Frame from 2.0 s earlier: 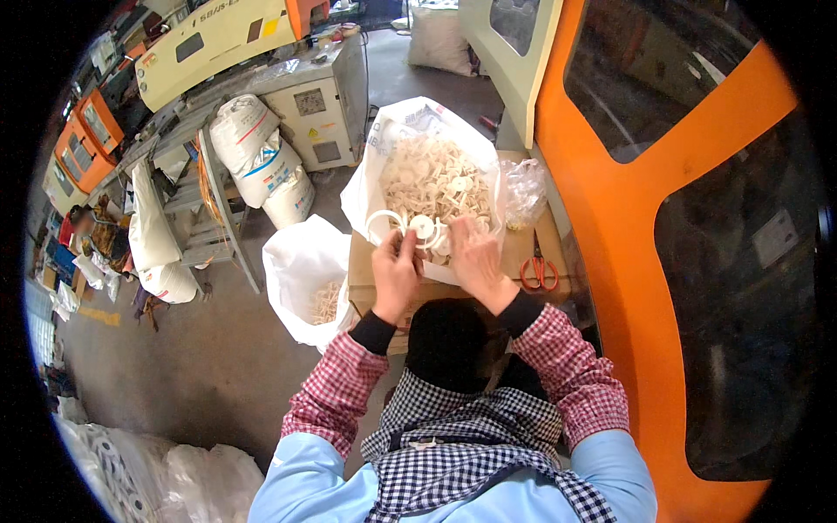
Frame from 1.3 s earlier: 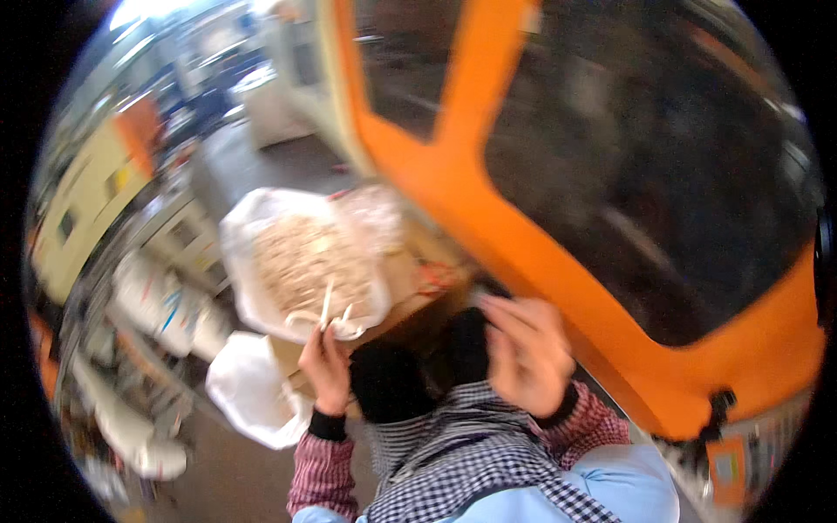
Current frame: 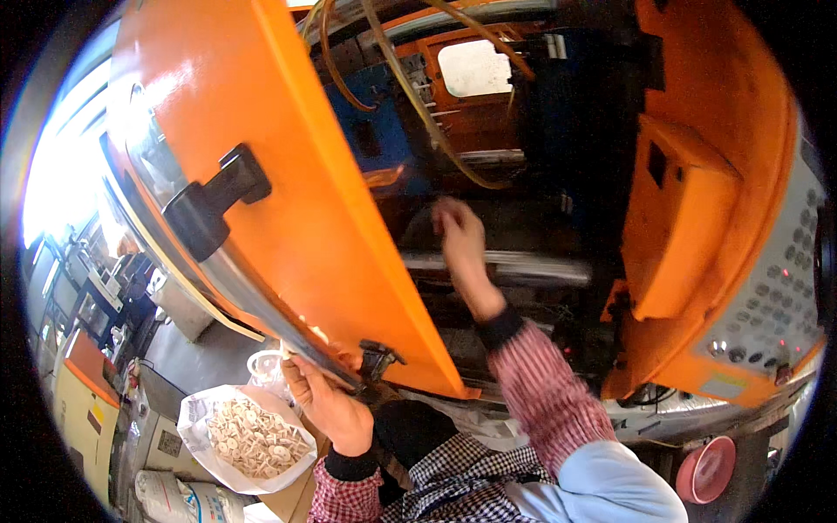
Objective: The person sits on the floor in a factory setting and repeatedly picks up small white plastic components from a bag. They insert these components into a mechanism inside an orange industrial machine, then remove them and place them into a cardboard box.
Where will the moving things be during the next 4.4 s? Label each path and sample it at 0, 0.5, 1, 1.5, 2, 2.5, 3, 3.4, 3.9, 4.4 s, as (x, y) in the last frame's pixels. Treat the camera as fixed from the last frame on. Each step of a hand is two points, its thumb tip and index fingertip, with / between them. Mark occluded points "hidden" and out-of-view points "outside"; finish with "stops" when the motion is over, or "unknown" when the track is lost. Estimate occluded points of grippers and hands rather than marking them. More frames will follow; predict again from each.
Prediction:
orange sliding machine door: (255, 203) (244, 235) (352, 213) stops
white plastic sprue with molded parts: (277, 361) (265, 321) (268, 408) (293, 514) (315, 511) outside hidden hidden hidden hidden
white plastic sprue with molded parts: hidden (448, 88) (405, 394) (289, 437) hidden hidden hidden (288, 420) (268, 466) (286, 474)
small white plastic disc part: (303, 418) (290, 409) (279, 402) (300, 508) (328, 521) (332, 495) (253, 448) hidden hidden hidden
left hand: (299, 363)/(301, 347) (269, 348)/(268, 341) (272, 416)/(277, 411) (295, 517)/(302, 513) (319, 512)/(329, 511) outside outside outside (273, 469)/(263, 464) (278, 478)/(264, 466)
right hand: (445, 210)/(438, 206) (469, 105)/(483, 97) (459, 380)/(454, 371) (286, 438)/(278, 423) (327, 509)/(316, 511) (328, 491)/(336, 497) (250, 443)/(257, 445) (282, 415)/(281, 410) (273, 463)/(265, 456) (285, 466)/(262, 458)

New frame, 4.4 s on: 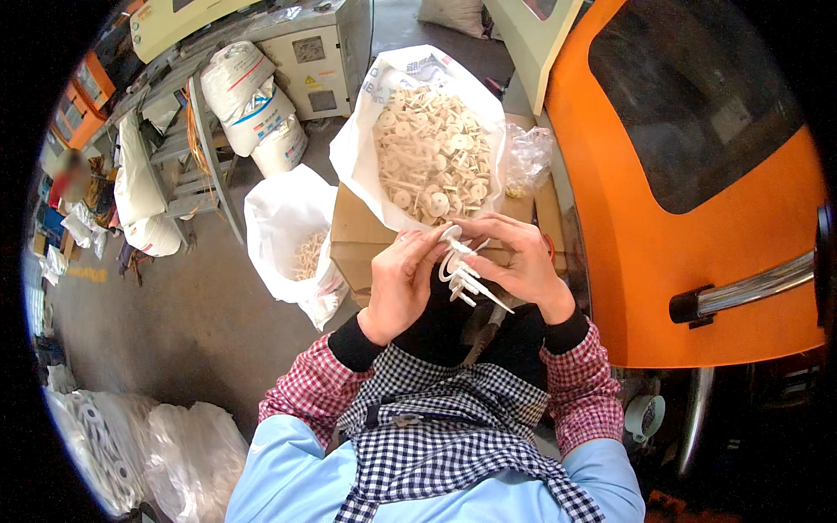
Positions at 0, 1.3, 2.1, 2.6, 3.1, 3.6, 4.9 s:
handful of small metal inserts: hidden hidden (634, 403) (644, 401) (639, 390) (658, 383) (664, 360)
left hand: (439, 249)/(448, 225) (426, 251)/(427, 234) (608, 404)/(609, 401) (654, 384)/(648, 398) (649, 385)/(651, 391) (666, 375)/(667, 379) (674, 359)/(674, 361)
right hand: (470, 257)/(462, 219) (470, 247)/(467, 238) (634, 412)/(637, 401) (651, 410)/(656, 404) (640, 412)/(646, 408) (665, 394)/(667, 389) (766, 280)/(764, 283)

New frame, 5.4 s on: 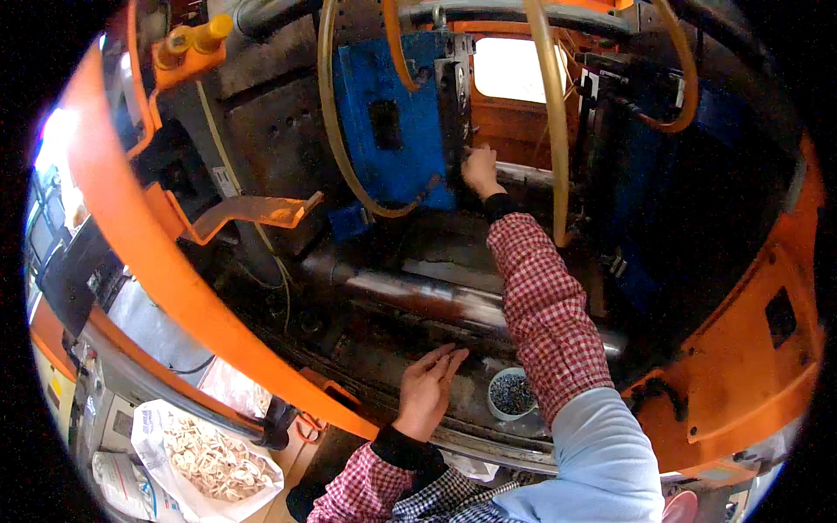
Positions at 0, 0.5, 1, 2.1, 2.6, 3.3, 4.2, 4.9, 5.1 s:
handful of small metal inserts: (441, 365) (423, 349) (419, 357) (428, 369) (422, 370) (419, 372) (427, 359) (420, 354) (417, 353)
left hand: (440, 353)/(452, 348) (424, 341)/(429, 339) (415, 340)/(422, 336) (430, 352)/(439, 347) (424, 356)/(433, 352) (422, 358)/(429, 352) (427, 346)/(437, 341) (408, 342)/(424, 351) (403, 341)/(425, 345)
right hand: (464, 159)/(464, 151) (435, 341)/(432, 328) (431, 321)/(434, 318) (465, 132)/(468, 129) (453, 140)/(457, 138) (449, 135)/(449, 127) (463, 151)/(469, 123) (430, 349)/(428, 337) (424, 327)/(421, 318)

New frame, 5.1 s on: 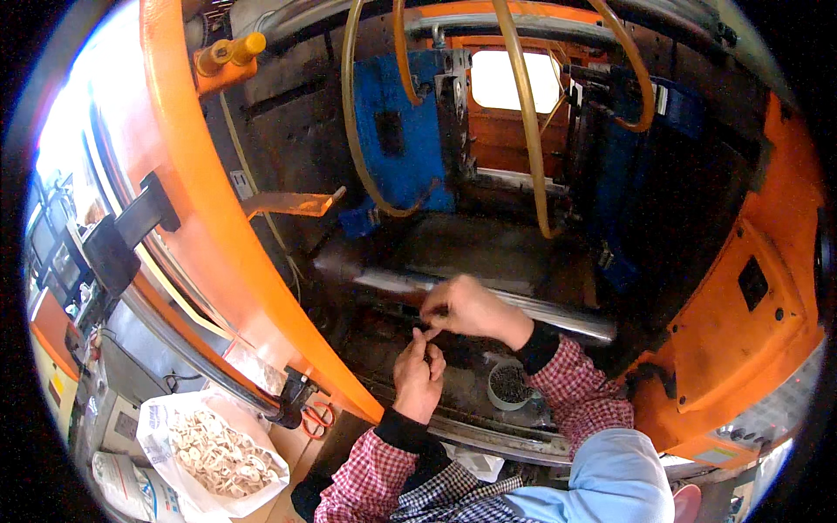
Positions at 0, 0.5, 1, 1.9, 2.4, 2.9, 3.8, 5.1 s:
handful of small metal inserts: (426, 343) (438, 363) (438, 363) (444, 362) (424, 358) (492, 359) hidden hidden
left hand: (414, 331)/(435, 335) (425, 343)/(446, 345) (428, 343)/(447, 345) (434, 349)/(447, 346) (414, 339)/(437, 352) (487, 349)/(501, 358) (269, 390)/(225, 377) (274, 394)/(231, 387)
right hand: (434, 317)/(431, 308) (470, 121)/(474, 119) (464, 112)/(466, 110) (468, 130)/(468, 113) (427, 245)/(424, 239) (510, 344)/(511, 338) (464, 116)/(470, 109) (481, 127)/(490, 101)

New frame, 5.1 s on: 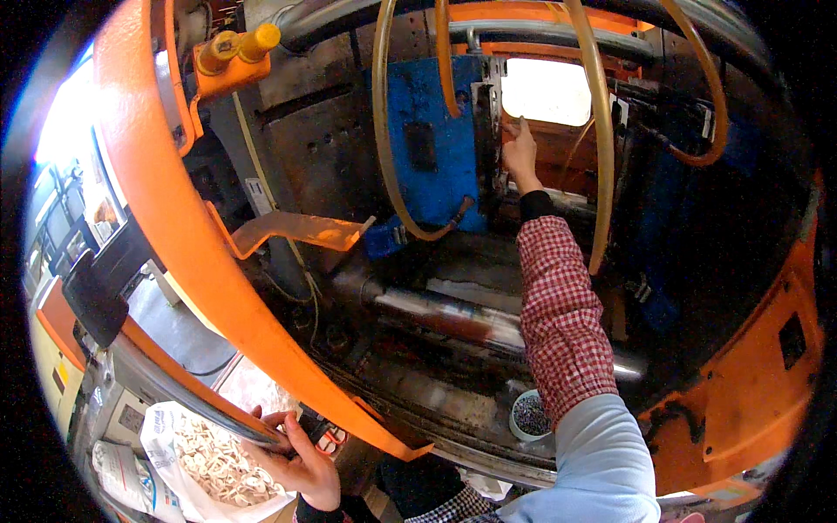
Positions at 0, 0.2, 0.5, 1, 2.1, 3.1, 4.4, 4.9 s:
orange sliding machine door: (190, 275) (190, 275) (199, 289) (230, 275) (399, 394) (405, 453) (391, 422) (391, 422)
left hand: (286, 422)/(240, 413) (284, 421)/(248, 411) (285, 426)/(248, 413) (292, 412)/(262, 402) outside/(594, 514) outside outside outside
right hand: (513, 141)/(523, 113) (506, 142)/(514, 111) (503, 161)/(509, 131) (514, 177)/(523, 157) (420, 519)/(418, 512) (297, 503)/(293, 493) (285, 519)/outside outside

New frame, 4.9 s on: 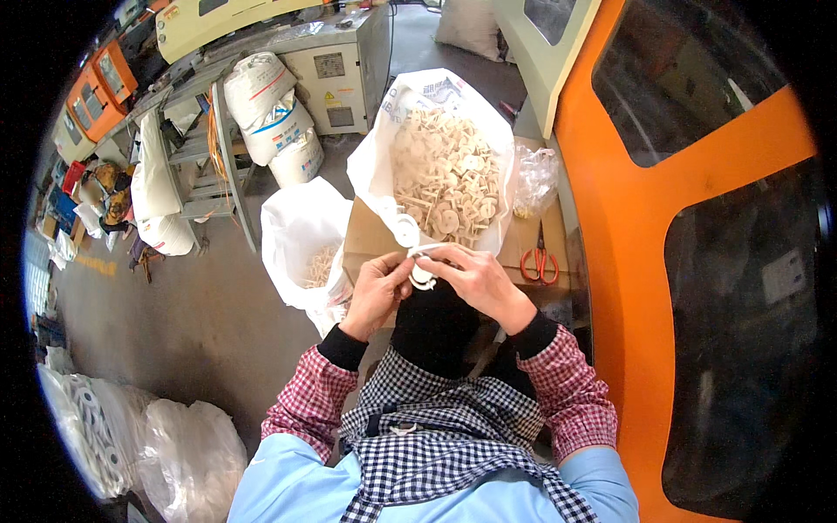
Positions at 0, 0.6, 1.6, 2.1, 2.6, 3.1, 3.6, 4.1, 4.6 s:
white plastic sprue with molded parts: (416, 254) (424, 233) (426, 302) (401, 254) (306, 243) hidden hidden hidden hidden
white plastic sprue with molded parts: hidden hidden hidden hidden hidden (435, 197) (439, 253) (391, 229) (424, 299)
left hand: (411, 259)/(419, 263) (407, 259)/(412, 240) (411, 300)/(413, 284) (404, 259)/(408, 273) (327, 254)/(324, 255) (393, 228)/(391, 231) (423, 256)/(425, 268) (382, 246)/(382, 250) (407, 299)/(413, 297)
right hand: (442, 271)/(425, 258) (452, 221)/(457, 207) (451, 254)/(453, 262) (433, 276)/(420, 263) (450, 192)/(456, 206) (446, 212)/(450, 207) (472, 221)/(460, 200) (451, 169)/(448, 173) (429, 299)/(409, 283)

